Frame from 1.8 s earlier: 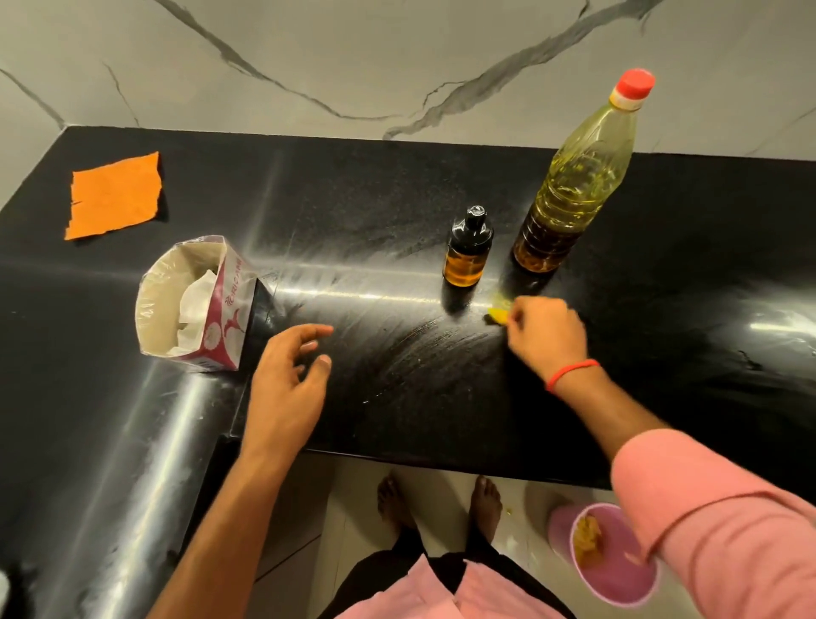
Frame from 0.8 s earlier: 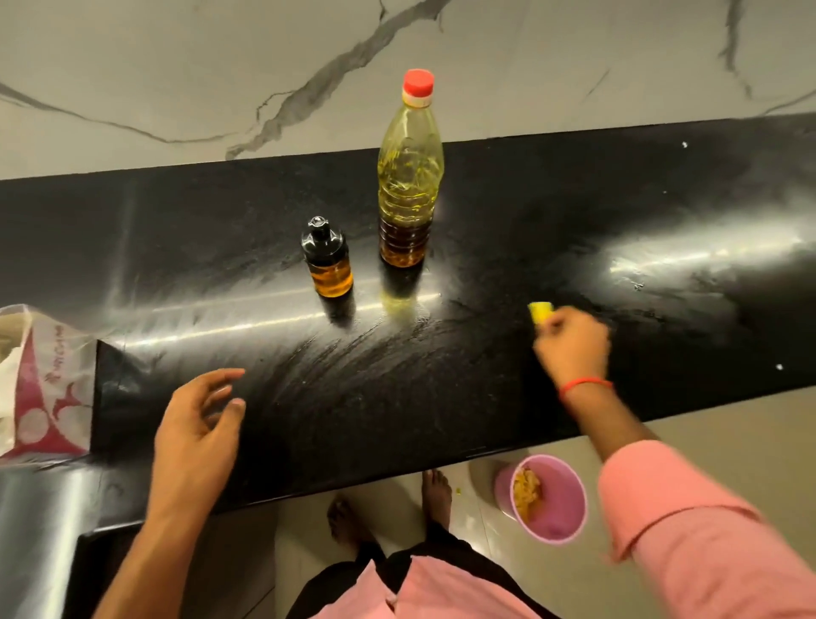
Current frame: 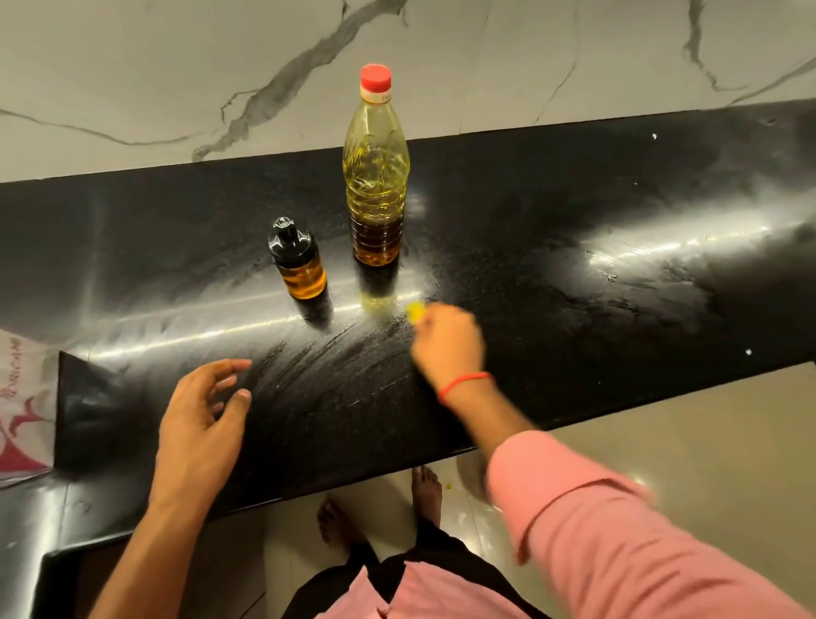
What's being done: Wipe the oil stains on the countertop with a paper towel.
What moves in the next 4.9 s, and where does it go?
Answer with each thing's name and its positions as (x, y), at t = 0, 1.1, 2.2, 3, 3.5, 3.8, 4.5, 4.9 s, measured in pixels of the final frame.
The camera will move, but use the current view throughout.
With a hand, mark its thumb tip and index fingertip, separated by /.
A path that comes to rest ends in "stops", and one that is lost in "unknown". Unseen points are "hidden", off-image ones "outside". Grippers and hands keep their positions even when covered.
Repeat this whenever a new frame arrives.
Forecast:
yellow oil-soaked paper towel: (417, 313) (215, 422) (324, 342) (345, 369) (442, 299) (463, 301) (513, 305) (542, 308)
left hand: (243, 392)/(250, 364) (158, 426)/(162, 389) (203, 398)/(212, 368) (254, 390)/(251, 358) (169, 415)/(162, 367) (168, 401)/(163, 351) (184, 433)/(181, 381) (237, 446)/(231, 400)
right hand: (430, 334)/(431, 333) (254, 418)/(246, 416) (348, 362)/(345, 360) (372, 394)/(370, 395) (455, 317)/(454, 313) (218, 452)/(211, 443) (221, 465)/(209, 447) (562, 325)/(560, 323)

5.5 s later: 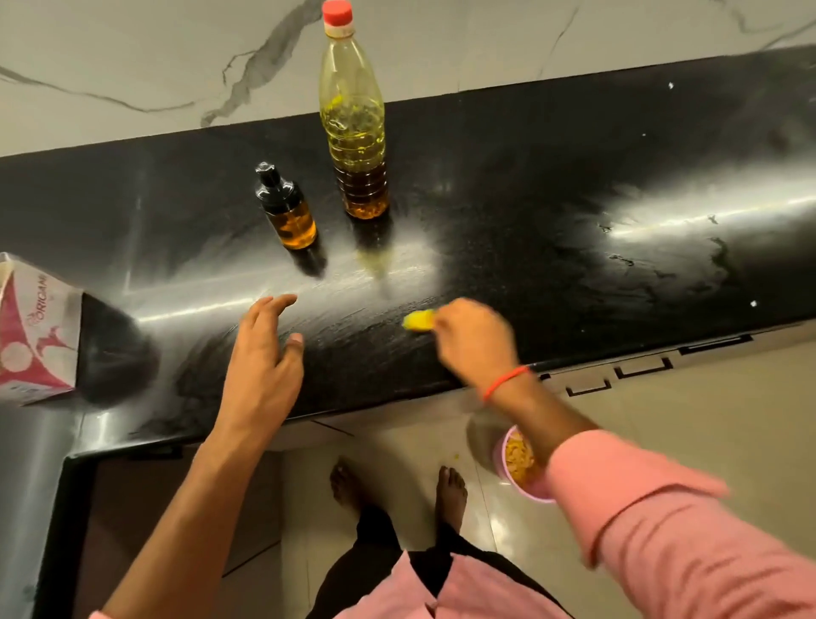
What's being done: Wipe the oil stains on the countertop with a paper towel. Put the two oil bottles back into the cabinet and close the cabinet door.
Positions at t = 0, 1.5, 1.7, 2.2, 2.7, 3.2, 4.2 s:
yellow oil-soaked paper towel: (420, 320) (650, 439) (607, 466) hidden hidden hidden hidden
small oil bottle with black cap: (286, 208) (286, 208) (286, 208) (286, 208) (286, 208) (286, 208) (294, 226)
large oil bottle with red cap: (353, 121) (353, 121) (353, 121) (353, 121) (353, 121) (353, 121) (386, 161)
left hand: (295, 335)/(293, 294) (364, 355)/(361, 314) (359, 356)/(357, 318) (364, 355)/(358, 317) (314, 322)/(297, 281) (308, 231)/(249, 209) (326, 252)/(302, 219)
right hand: (448, 329)/(449, 333) (661, 461)/(667, 459) (659, 475)/(653, 458) (652, 437)/(646, 423) (545, 311)/(544, 289) (373, 202)/(408, 168) (362, 212)/(384, 176)

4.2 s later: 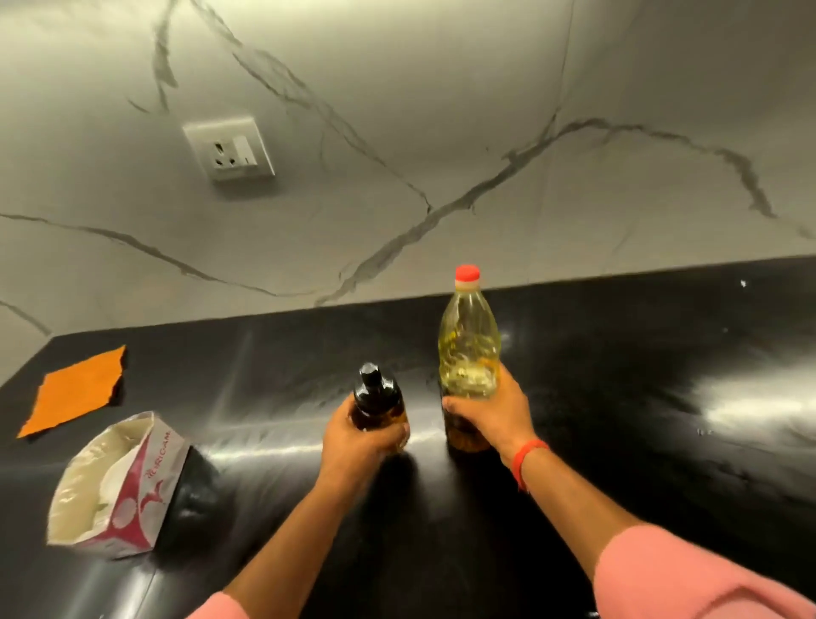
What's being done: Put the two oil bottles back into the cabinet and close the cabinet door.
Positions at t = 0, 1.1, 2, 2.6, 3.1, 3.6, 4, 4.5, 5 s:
small oil bottle with black cap: (379, 408) outside outside outside outside outside outside outside hidden
large oil bottle with red cap: (468, 360) hidden outside hidden hidden hidden hidden hidden hidden
left hand: (405, 437)/(388, 404) outside outside outside unknown

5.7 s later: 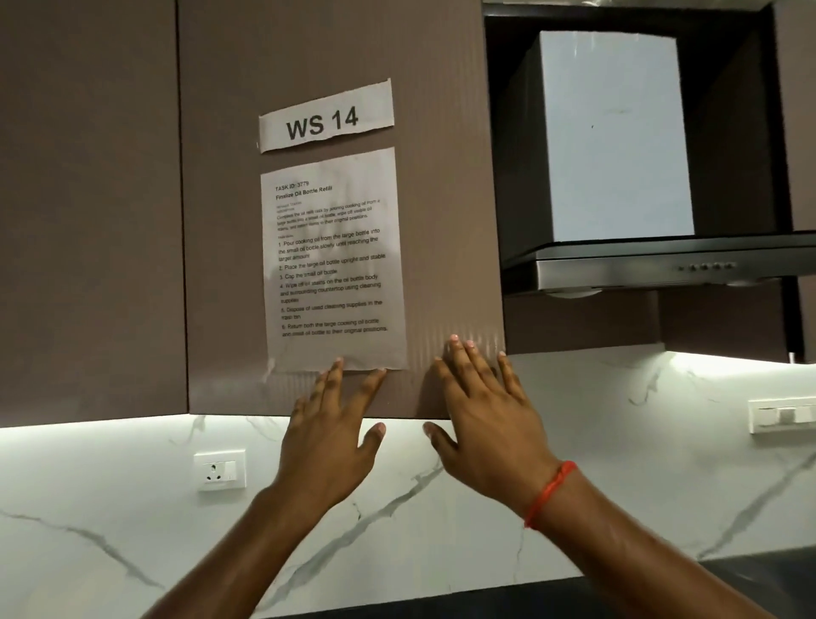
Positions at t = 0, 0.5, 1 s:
brown cabinet door with paper notices: (338, 204) (332, 223) (329, 223)
left hand: (385, 418)/(375, 361) (377, 426)/(373, 372) (370, 431)/(367, 373)
right hand: (421, 414)/(436, 347) (424, 420)/(440, 361) (439, 424)/(445, 368)

